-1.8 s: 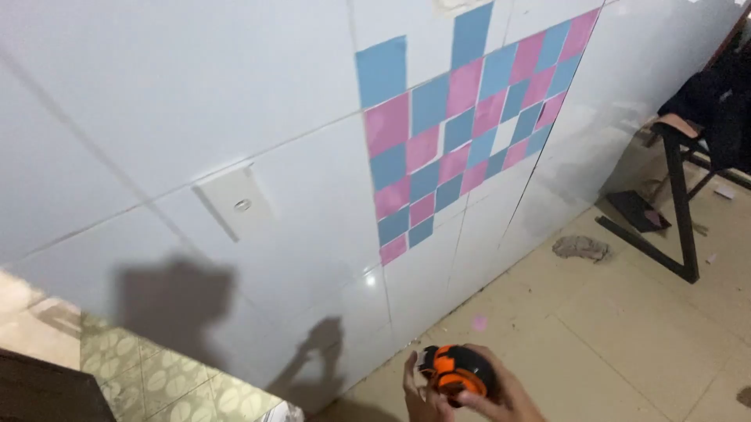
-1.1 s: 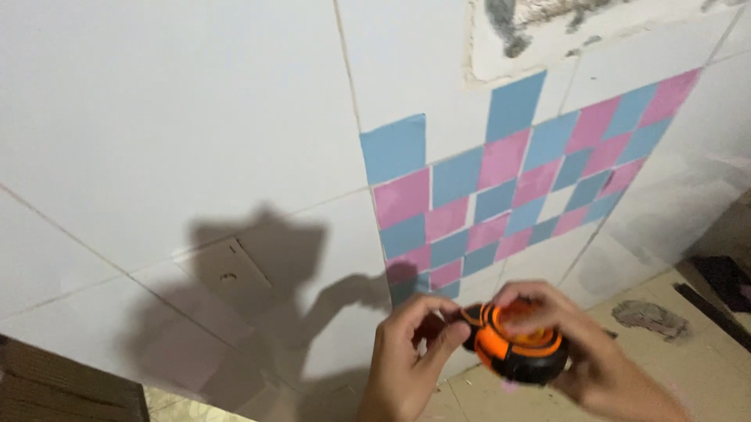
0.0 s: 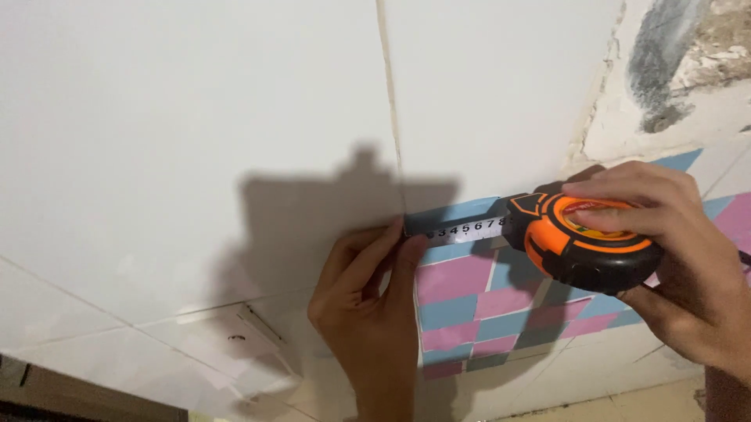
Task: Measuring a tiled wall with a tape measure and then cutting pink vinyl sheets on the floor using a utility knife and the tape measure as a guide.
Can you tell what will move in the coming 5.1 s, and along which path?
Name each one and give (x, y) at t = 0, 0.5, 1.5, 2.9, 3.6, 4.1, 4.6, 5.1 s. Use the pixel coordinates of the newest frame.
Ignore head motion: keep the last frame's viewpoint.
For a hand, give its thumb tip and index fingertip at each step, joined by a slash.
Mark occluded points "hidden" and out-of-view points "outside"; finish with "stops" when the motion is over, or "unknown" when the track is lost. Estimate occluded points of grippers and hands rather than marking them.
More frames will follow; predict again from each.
orange and black tape measure: (587, 240) (586, 238) (574, 229) (579, 236) (586, 243) (564, 222) (576, 290) (648, 324)
left hand: (421, 247)/(401, 221) (423, 246)/(409, 227) (423, 238)/(409, 227) (425, 259)/(413, 247) (432, 264)/(414, 249) (419, 242)/(404, 228) (442, 279)/(436, 266) (492, 232)/(471, 188)
right hand: (596, 292)/(581, 221) (592, 284)/(579, 222) (574, 277)/(580, 219) (560, 290)/(591, 233) (553, 280)/(603, 251) (531, 263)/(557, 231) (603, 313)/(602, 304) (625, 335)/(683, 303)

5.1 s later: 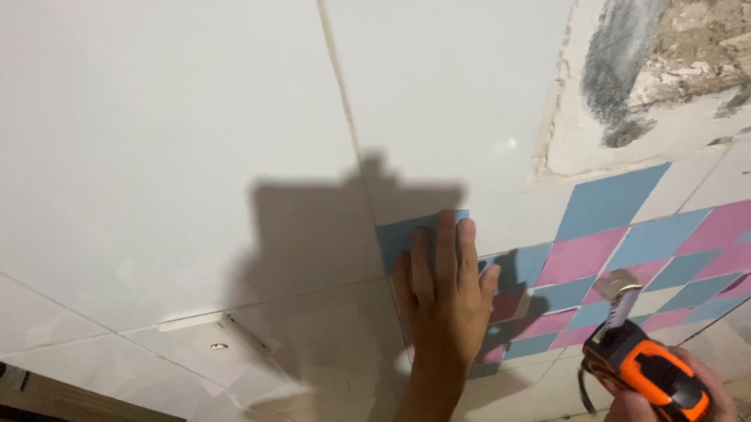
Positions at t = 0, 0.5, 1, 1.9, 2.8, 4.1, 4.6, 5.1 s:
orange and black tape measure: (651, 375) (606, 379) (547, 358) (477, 324) (476, 330) (476, 333) (479, 333) (492, 338)
left hand: (488, 268)/(468, 223) (477, 242)/(468, 198) (419, 235)/(449, 205) (454, 254)/(461, 240) (472, 248)/(458, 234) (460, 253)/(455, 244) stops
right hand: (627, 384)/(690, 356) (588, 402)/(648, 374) (524, 369)/(582, 347) (450, 328)/(510, 332) (437, 323)/(486, 310) (441, 325)/(484, 313) (445, 323)/(486, 312) (464, 339)/(516, 329)

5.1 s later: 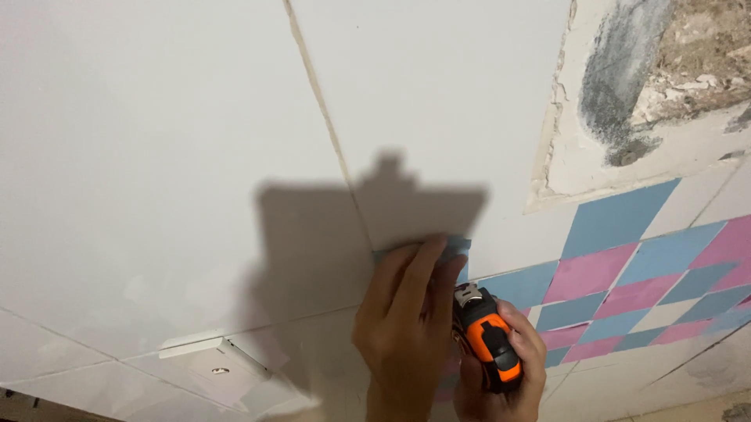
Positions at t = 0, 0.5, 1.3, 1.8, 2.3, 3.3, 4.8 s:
orange and black tape measure: (489, 342) (535, 389) (563, 406) (572, 317) (548, 264) stops
left hand: (454, 260)/(440, 243) (451, 239)/(438, 239) (508, 390)/(495, 374) (433, 324)/(418, 303) (402, 266)/(383, 251) (396, 268)/(383, 262) (392, 270)/(379, 257)
right hand: (462, 343)/(512, 333) (542, 419)/(562, 369) outside/(544, 374) (596, 363)/(540, 357) (546, 293)/(528, 285) (564, 309)/(520, 298) (592, 294)/(543, 315)

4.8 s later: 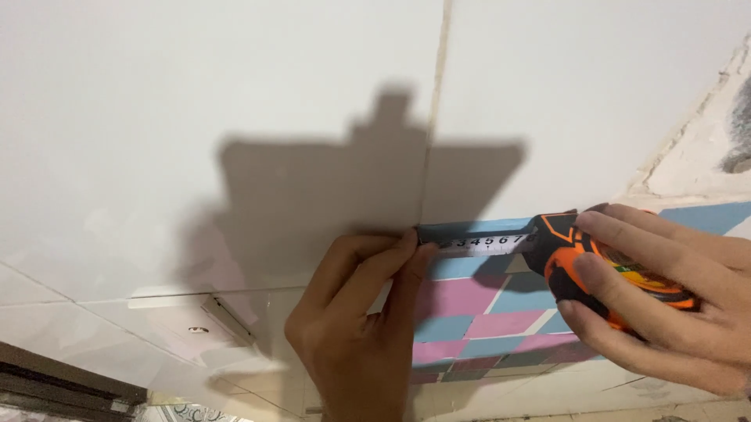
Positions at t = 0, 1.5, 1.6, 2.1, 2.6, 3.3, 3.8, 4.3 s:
orange and black tape measure: (608, 270) (558, 342) (522, 338) (503, 334) (499, 327) (491, 325) (484, 327) (580, 382)
left hand: (426, 255)/(415, 239) (451, 275)/(435, 253) (441, 257)/(436, 239) (449, 253)/(455, 231) (453, 255)/(451, 242) (441, 249)/(439, 241) (430, 261)/(434, 247) (455, 421)/(435, 336)
right hand: (623, 293)/(575, 313) (519, 352)/(613, 331) (495, 349)/(574, 325) (474, 337)/(534, 333) (468, 318)/(527, 322) (462, 312)/(510, 308) (458, 320)/(510, 311) (619, 377)/(598, 359)

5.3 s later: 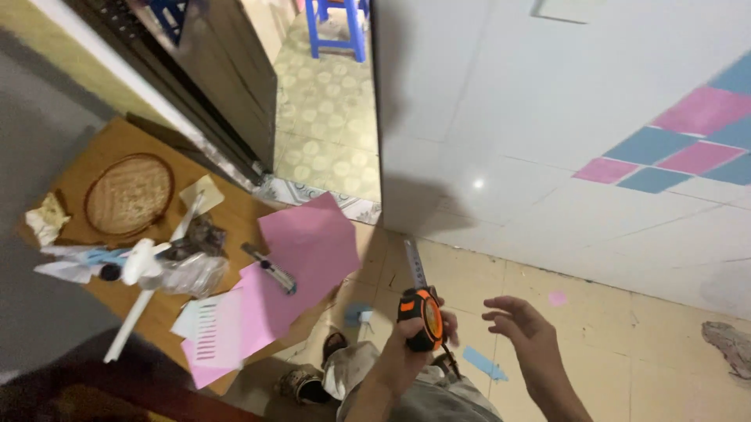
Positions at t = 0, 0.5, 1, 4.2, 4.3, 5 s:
orange and black tape measure: (420, 319) (305, 351) (372, 312) outside outside outside
large pink vinyl sheet: (287, 272) (287, 272) (287, 272) outside outside outside
left hand: (419, 322)/(440, 301) (307, 378)/(326, 319) (347, 306)/(346, 292) (449, 379)/(458, 336) outside/(548, 372) outside
right hand: (498, 322)/(493, 307) (407, 294)/(406, 291) (363, 338)/(357, 308) outside outside outside

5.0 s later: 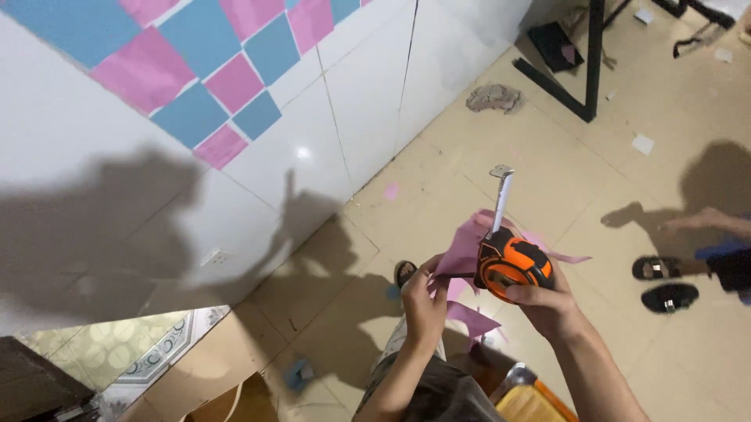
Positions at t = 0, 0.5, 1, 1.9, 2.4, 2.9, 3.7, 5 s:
orange and black tape measure: (514, 266) (621, 170) (524, 178) (437, 188) (401, 199) (421, 184) (456, 206) (540, 182)
large pink vinyl sheet: (472, 249) (438, 153) (401, 212) (378, 266) (378, 283) (373, 303) (409, 268) (482, 153)
left hand: (449, 282)/(445, 261) (449, 193)/(430, 187) (406, 244)/(401, 235) (388, 299)/(386, 308) (388, 304)/(386, 314) (375, 332)/(374, 333) (400, 257)/(391, 258) (468, 134)/(462, 116)
right hand: (519, 304)/(484, 232) (634, 181)/(593, 153) (534, 178)/(501, 178) (446, 194)/(419, 194) (411, 204)/(392, 201) (434, 189)/(412, 188) (464, 214)/(447, 214) (548, 198)/(526, 175)

